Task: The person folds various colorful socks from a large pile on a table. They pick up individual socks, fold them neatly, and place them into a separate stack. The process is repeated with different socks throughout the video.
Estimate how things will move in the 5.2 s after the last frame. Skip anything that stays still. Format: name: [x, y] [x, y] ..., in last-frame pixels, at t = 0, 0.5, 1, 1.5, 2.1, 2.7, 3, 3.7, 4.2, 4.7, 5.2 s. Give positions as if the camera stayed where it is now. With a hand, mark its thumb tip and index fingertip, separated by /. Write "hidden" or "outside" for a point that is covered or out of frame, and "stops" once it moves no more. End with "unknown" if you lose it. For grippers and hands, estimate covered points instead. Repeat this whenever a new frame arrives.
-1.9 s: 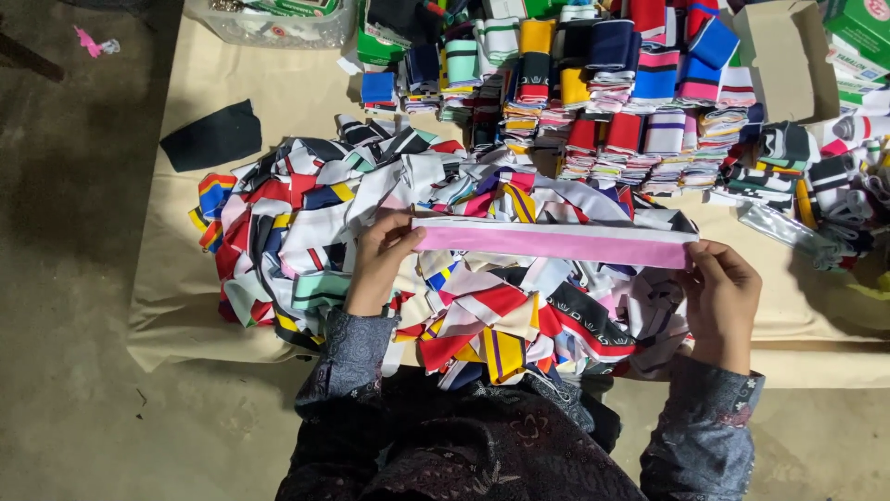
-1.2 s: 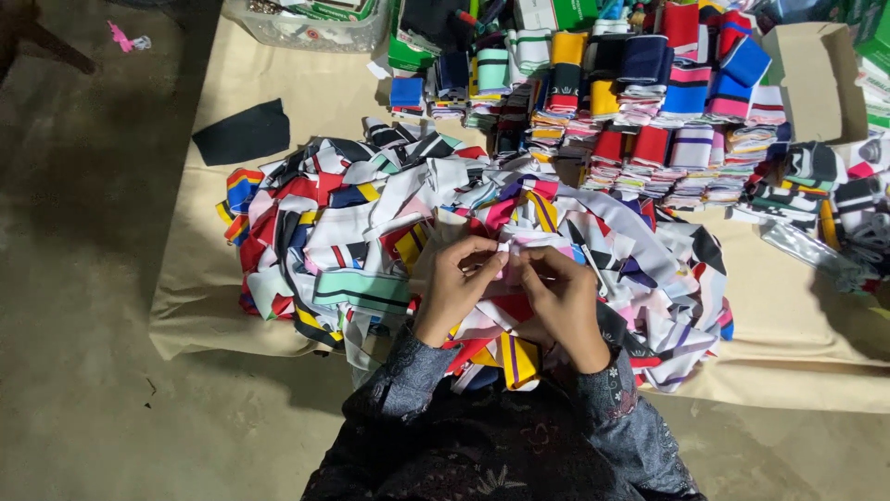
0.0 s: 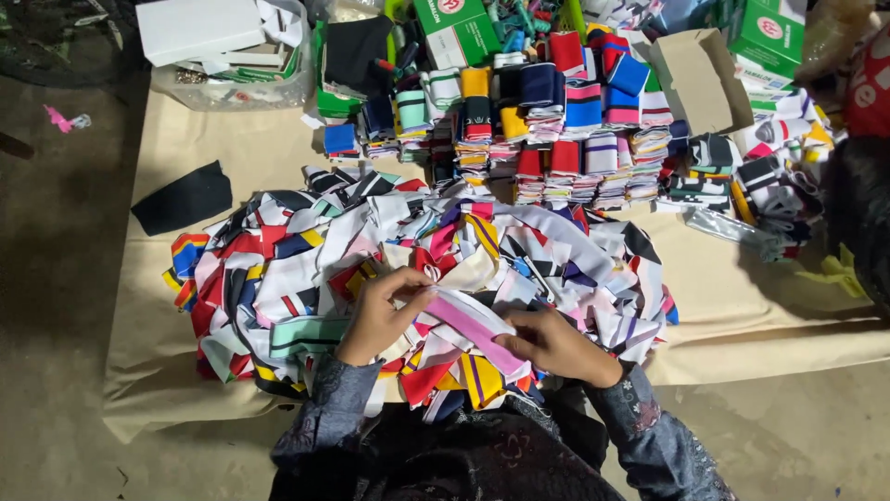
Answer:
pink and white fabric strip: [476, 328] [468, 296] [471, 300] [480, 282] [482, 275] [494, 271] [480, 270] [446, 275] [472, 274] [474, 272] [469, 279]
left hand: [434, 296]/[436, 285] [423, 292]/[434, 282] [431, 289]/[447, 286] [435, 288]/[444, 267] [434, 278]/[441, 267] [440, 275]/[440, 272] [440, 272]/[440, 273] [454, 284]/[447, 279] [449, 282]/[467, 268] [456, 280]/[474, 264] [466, 284]/[473, 275]
right hand: [490, 342]/[505, 348] [519, 316]/[517, 311] [512, 318]/[512, 306] [530, 287]/[522, 280] [531, 277]/[531, 268] [553, 259]/[551, 259] [523, 257]/[519, 249] [468, 271]/[453, 266] [490, 288]/[483, 267] [482, 288]/[482, 273] [488, 293]/[490, 280]

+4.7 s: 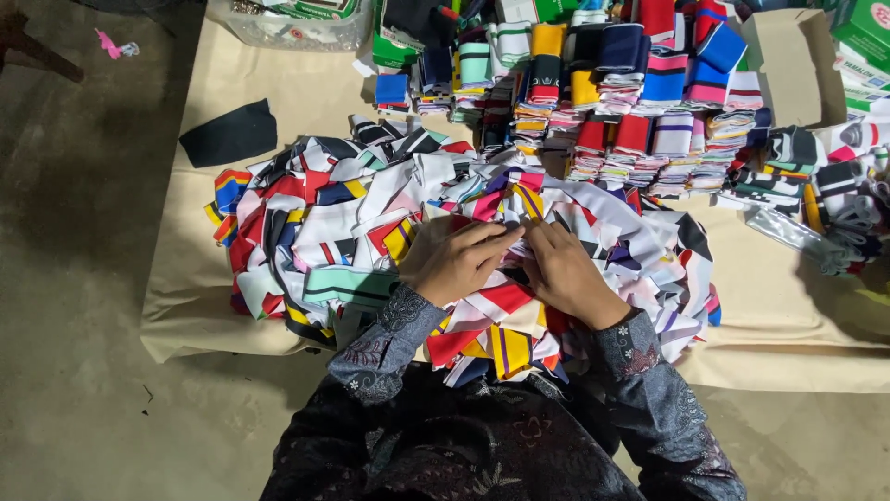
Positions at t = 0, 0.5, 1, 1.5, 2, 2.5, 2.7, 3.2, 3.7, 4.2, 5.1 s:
pink and white fabric strip: [519, 242] [512, 249] [522, 247] [502, 291] [508, 271] [515, 227] [510, 228] [515, 226] [511, 228] [520, 236] [509, 237]
left hand: [500, 247]/[522, 233] [509, 253]/[518, 244] [502, 234]/[498, 213] [524, 244]/[557, 235] [510, 262]/[517, 224] [492, 236]/[503, 218] [488, 231]/[501, 216] [494, 229]/[481, 219] [486, 231]/[481, 206] [491, 232]/[488, 222] [503, 238]/[501, 223]
right hand: [523, 260]/[525, 244] [530, 265]/[533, 252] [530, 246]/[526, 239] [495, 276]/[490, 285] [527, 258]/[511, 244] [529, 233]/[522, 213] [527, 228]/[523, 217] [534, 233]/[531, 222] [536, 234]/[531, 222] [550, 226]/[550, 216] [515, 238]/[516, 228]

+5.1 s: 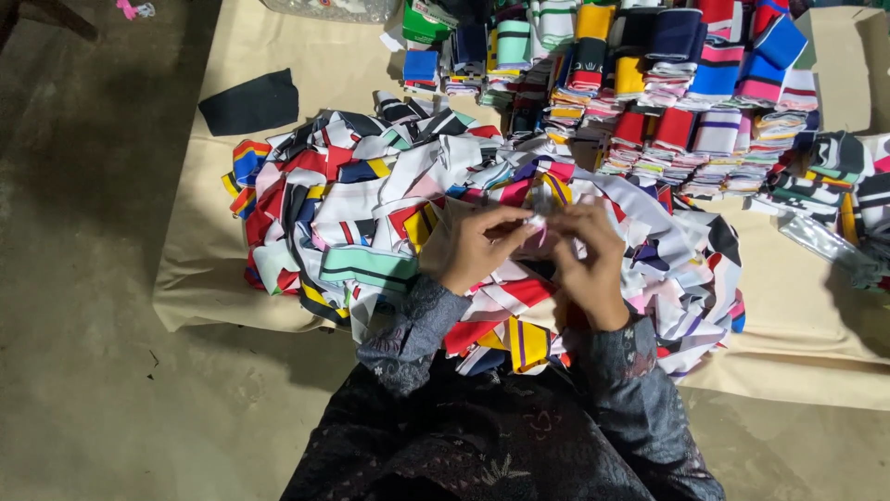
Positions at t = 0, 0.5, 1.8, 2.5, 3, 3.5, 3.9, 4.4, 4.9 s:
pink and white fabric strip: [538, 230] [547, 214] [543, 218] [529, 230] [509, 220] [500, 211] [498, 214] [490, 221] [496, 172]
left hand: [532, 229]/[531, 215] [536, 224]/[530, 217] [530, 224]/[526, 202] [529, 225]/[516, 211] [502, 217]/[500, 209] [496, 211]/[496, 205] [486, 210]/[480, 192] [486, 224]/[480, 197] [481, 181]/[477, 168]
right hand: [545, 230]/[546, 220] [541, 220]/[547, 204] [534, 225]/[535, 217] [520, 236]/[515, 232] [523, 221]/[516, 222] [508, 205]/[493, 209] [504, 201]/[502, 215] [492, 202]/[487, 208] [507, 163]/[499, 162]

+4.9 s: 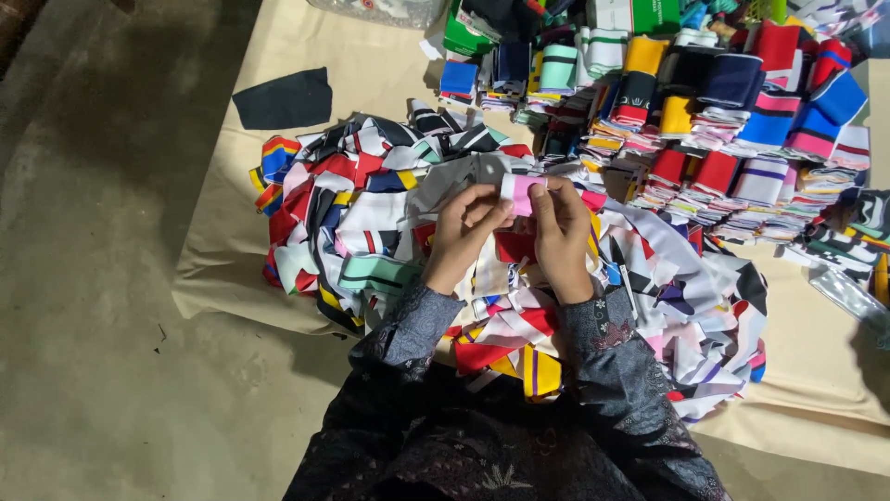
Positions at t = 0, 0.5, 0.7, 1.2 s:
left hand: [508, 204]/[505, 188] [520, 208]/[511, 190] [521, 212]/[521, 199] [514, 213]/[516, 206]

